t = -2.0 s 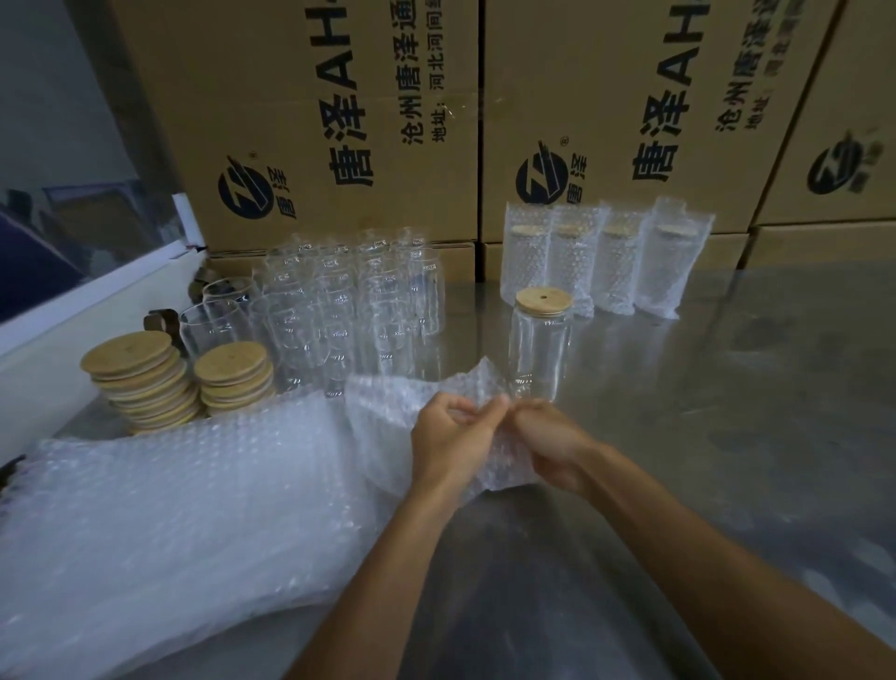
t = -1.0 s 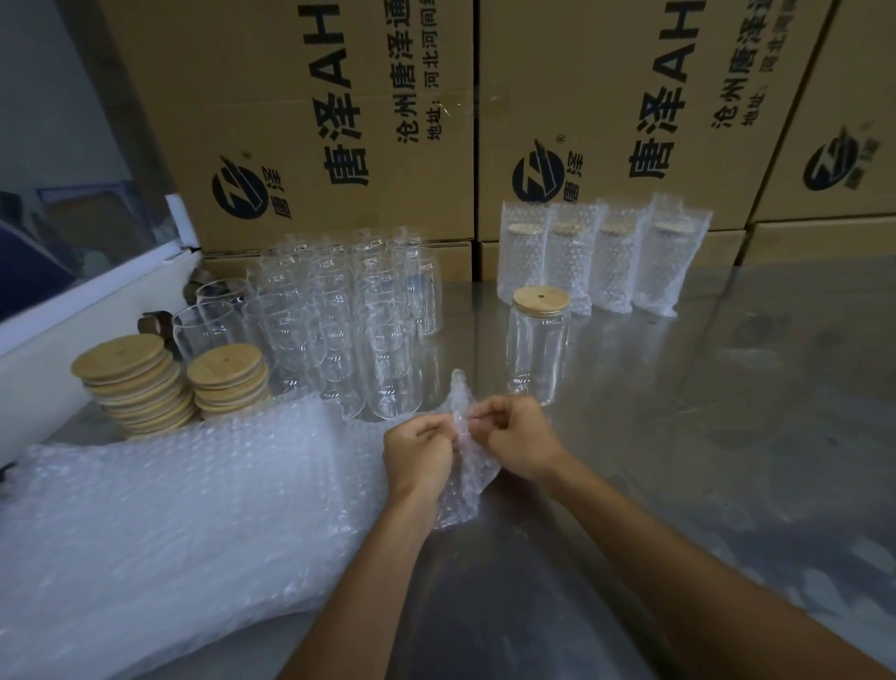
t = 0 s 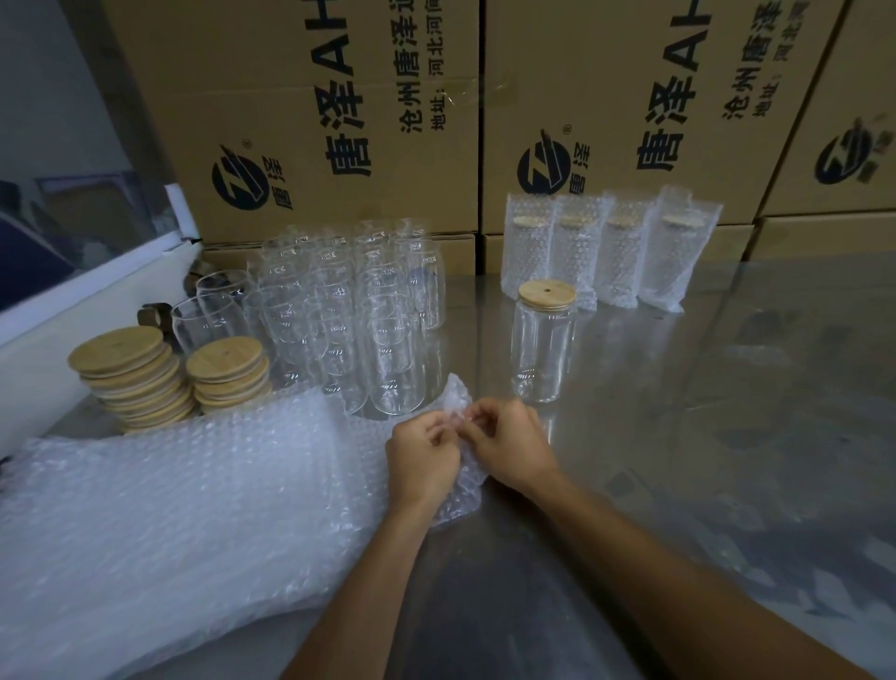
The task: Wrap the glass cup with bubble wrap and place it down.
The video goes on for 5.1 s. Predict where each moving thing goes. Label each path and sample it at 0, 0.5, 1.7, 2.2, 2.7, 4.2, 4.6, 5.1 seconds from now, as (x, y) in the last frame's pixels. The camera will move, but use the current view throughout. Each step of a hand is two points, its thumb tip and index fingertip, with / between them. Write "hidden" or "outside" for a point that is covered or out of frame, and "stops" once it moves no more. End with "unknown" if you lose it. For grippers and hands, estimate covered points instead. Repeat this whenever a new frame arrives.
bubble wrap pouch: (431, 454) (451, 456) (465, 465) (472, 463) (470, 469) (499, 400) (495, 405) (497, 397)
glass cup with wooden lid: (542, 344) (542, 344) (537, 340) (520, 360) (481, 380) (494, 395) (489, 408) (490, 405)
left hand: (448, 431)/(464, 422) (420, 410)/(437, 408) (456, 400)/(459, 399) (441, 396)/(452, 395) (427, 405)/(442, 396) (463, 307)/(447, 316) (490, 344)/(474, 337) (509, 369)/(449, 332)
right hand: (454, 419)/(461, 428) (498, 408)/(505, 416) (538, 338)/(513, 352) (503, 397)/(512, 361) (518, 424)/(495, 381) (482, 375)/(486, 329) (504, 327)/(497, 340) (497, 484)/(485, 403)

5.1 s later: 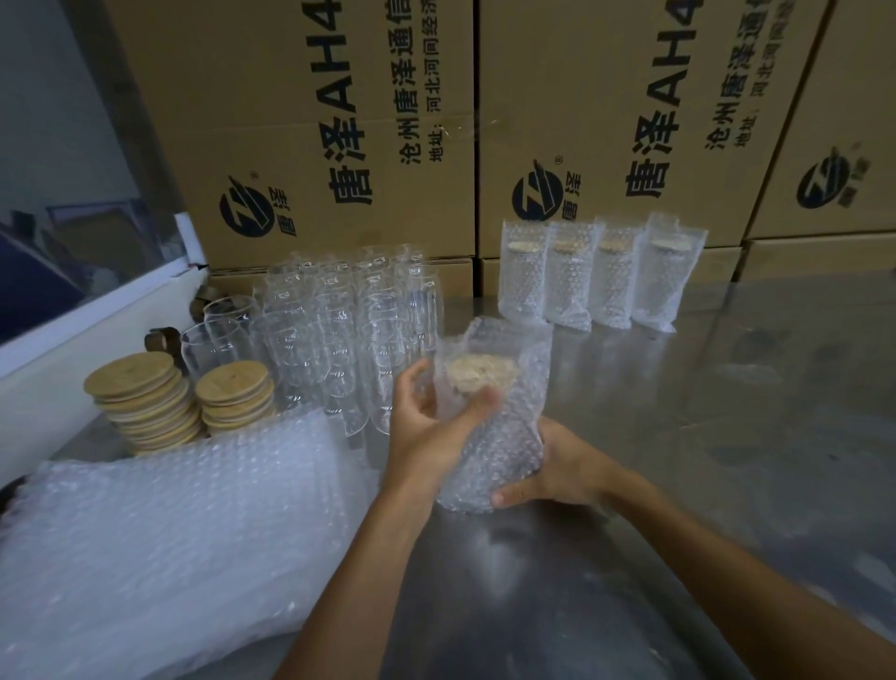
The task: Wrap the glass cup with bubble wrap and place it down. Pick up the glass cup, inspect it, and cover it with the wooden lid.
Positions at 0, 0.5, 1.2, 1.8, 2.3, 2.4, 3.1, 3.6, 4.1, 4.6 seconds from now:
bubble wrap pouch: (493, 418) (478, 418) (574, 370) (699, 295) (706, 282) (706, 283) (705, 291) stops
glass cup with wooden lid: (486, 425) (470, 425) (571, 379) (683, 310) (693, 294) (694, 293) (694, 300) stops
left hand: (503, 391)/(446, 356) (515, 406)/(455, 362) (569, 390)/(507, 343) (576, 458)/(539, 413) (583, 452)/(545, 401) (587, 458)/(550, 406) (581, 452)/(541, 407) (550, 480)/(530, 472) (492, 481)/(478, 474) (496, 482)/(480, 468)
right hand: (494, 503)/(483, 424) (502, 411)/(495, 385) (547, 434)/(549, 391) (654, 342)/(702, 328) (658, 323)/(708, 315) (657, 320)/(708, 315) (664, 355)/(700, 344) (584, 379)/(589, 382) (443, 329)/(447, 325) (426, 291)/(417, 264)

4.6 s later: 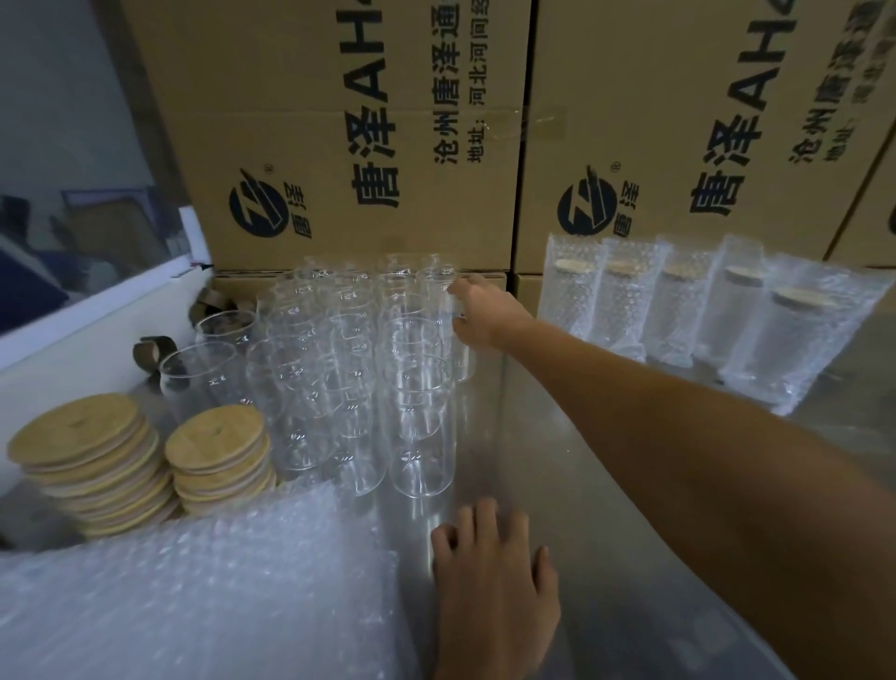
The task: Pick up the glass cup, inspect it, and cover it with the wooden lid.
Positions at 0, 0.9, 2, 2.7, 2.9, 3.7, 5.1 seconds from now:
clear glass cup: (454, 336) (511, 385) (488, 486) (467, 471) (478, 477) (497, 487) (504, 469)
left hand: (546, 576)/(525, 555) (543, 534)/(502, 484) (526, 541)/(480, 478) (509, 528)/(426, 466) (515, 531)/(437, 464) (517, 537)/(448, 462) (566, 547)/(458, 460)
right hand: (461, 317)/(451, 282) (517, 368)/(528, 382) (459, 517)/(504, 454) (479, 498)/(478, 424) (469, 514)/(490, 436) (504, 476)/(516, 449) (552, 405)/(523, 403)

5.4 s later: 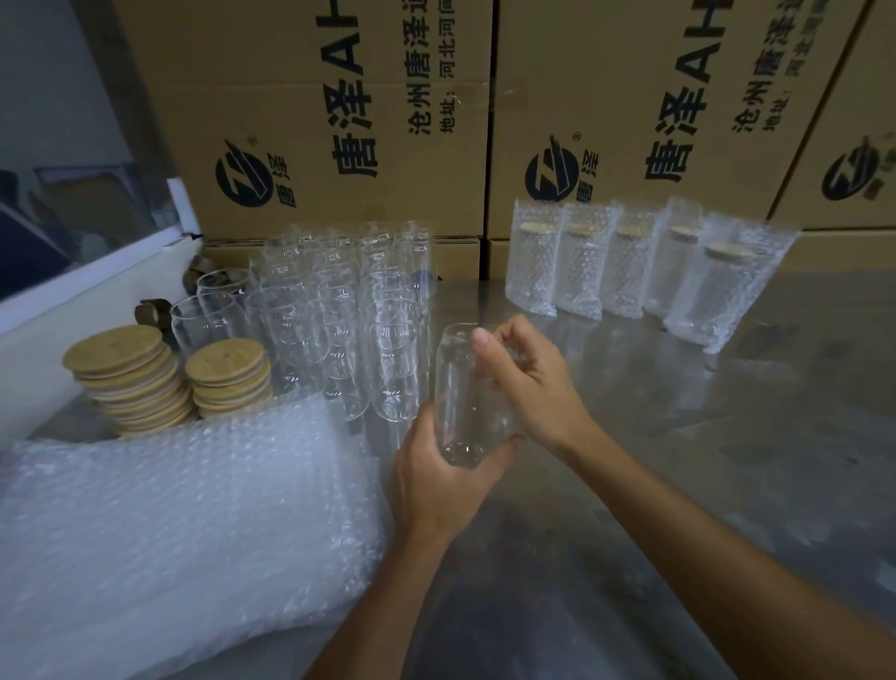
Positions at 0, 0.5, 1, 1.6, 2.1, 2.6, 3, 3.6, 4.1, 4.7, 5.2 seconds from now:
clear glass cup: (472, 394) (474, 402) (457, 389) (468, 400) (454, 402) (480, 412) (493, 404) (490, 394) (494, 376) stops
left hand: (517, 440)/(457, 389) (516, 432)/(416, 361) (507, 421)/(432, 365) (499, 422)/(426, 371) (501, 427)/(417, 376) (492, 436)/(428, 373) (522, 439)/(437, 363) (497, 418)/(467, 394) (490, 412)/(472, 391) (468, 389)/(489, 412) (441, 393)/(521, 444)
right hand: (474, 331)/(480, 352) (537, 351)/(526, 392) (486, 363)/(444, 401) (466, 326)/(469, 355) (455, 343)/(442, 341) (446, 352)/(448, 387) (536, 350)/(510, 376) (501, 423)/(520, 369) (502, 321)/(526, 288) (496, 317)/(493, 323) (498, 317)/(485, 326)

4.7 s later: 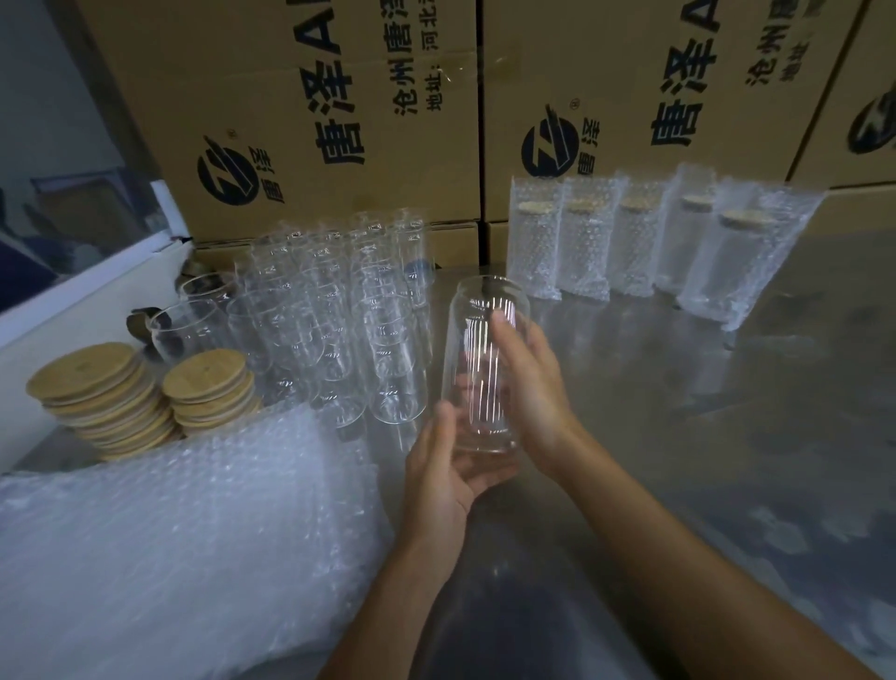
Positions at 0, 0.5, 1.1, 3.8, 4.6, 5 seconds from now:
clear glass cup: (484, 365) (486, 371) (491, 373) hidden hidden (466, 407)
round wooden lid: (81, 370) (81, 370) (81, 370) (81, 370) (106, 359) (382, 306)
left hand: (463, 393)/(489, 412) (432, 399)/(524, 448) (443, 404)/(520, 450) unknown
right hand: (489, 312)/(490, 315) (490, 312)/(480, 320) (493, 311)/(489, 320) (5, 391)/(33, 313) (64, 385)/(106, 344) (340, 328)/(347, 297)

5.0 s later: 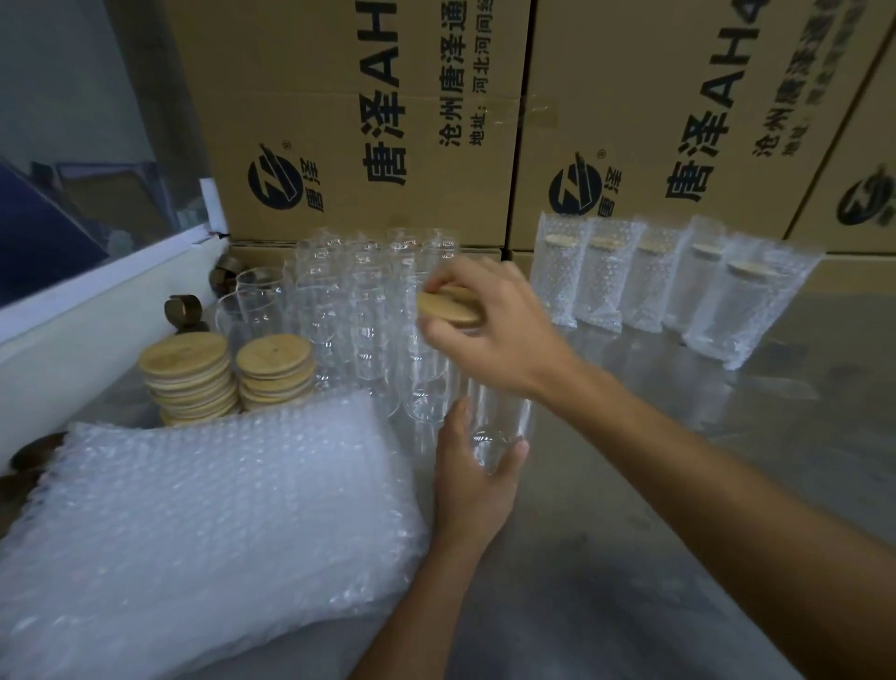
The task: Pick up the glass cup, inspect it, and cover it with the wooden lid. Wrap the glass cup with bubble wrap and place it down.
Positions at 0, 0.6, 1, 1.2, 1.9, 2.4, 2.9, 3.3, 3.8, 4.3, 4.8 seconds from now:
clear glass cup: (500, 411) (501, 406) (500, 408) (499, 408) (499, 411) (503, 404) (520, 405) (529, 404) (523, 403) (579, 371) (573, 370)
round wooden lid: (452, 307) (508, 349) (505, 354) (505, 356) (504, 358) (507, 355) (521, 350) (533, 350) (527, 347) (622, 330) (612, 337)
bubble wrap pouch: hidden hidden hidden hidden hidden hidden (235, 463) (243, 460) (261, 439) (465, 410) (480, 461)
left hand: (519, 438)/(460, 394) (527, 444)/(470, 397) (527, 443)/(471, 399) (527, 448)/(473, 401) (528, 447)/(473, 399) (523, 451)/(477, 411) (522, 431)/(498, 391) (354, 436)/(325, 436) (354, 404)/(358, 418) (482, 372)/(491, 377) (530, 391)/(510, 398)
right hand: (422, 321)/(424, 296) (484, 360)/(478, 333) (484, 361)/(477, 338) (485, 362)/(478, 336) (478, 365)/(471, 337) (480, 352)/(488, 341) (481, 364)/(526, 324) (498, 369)/(542, 329) (483, 429)/(530, 382) (609, 331)/(546, 366) (620, 336)/(532, 369)

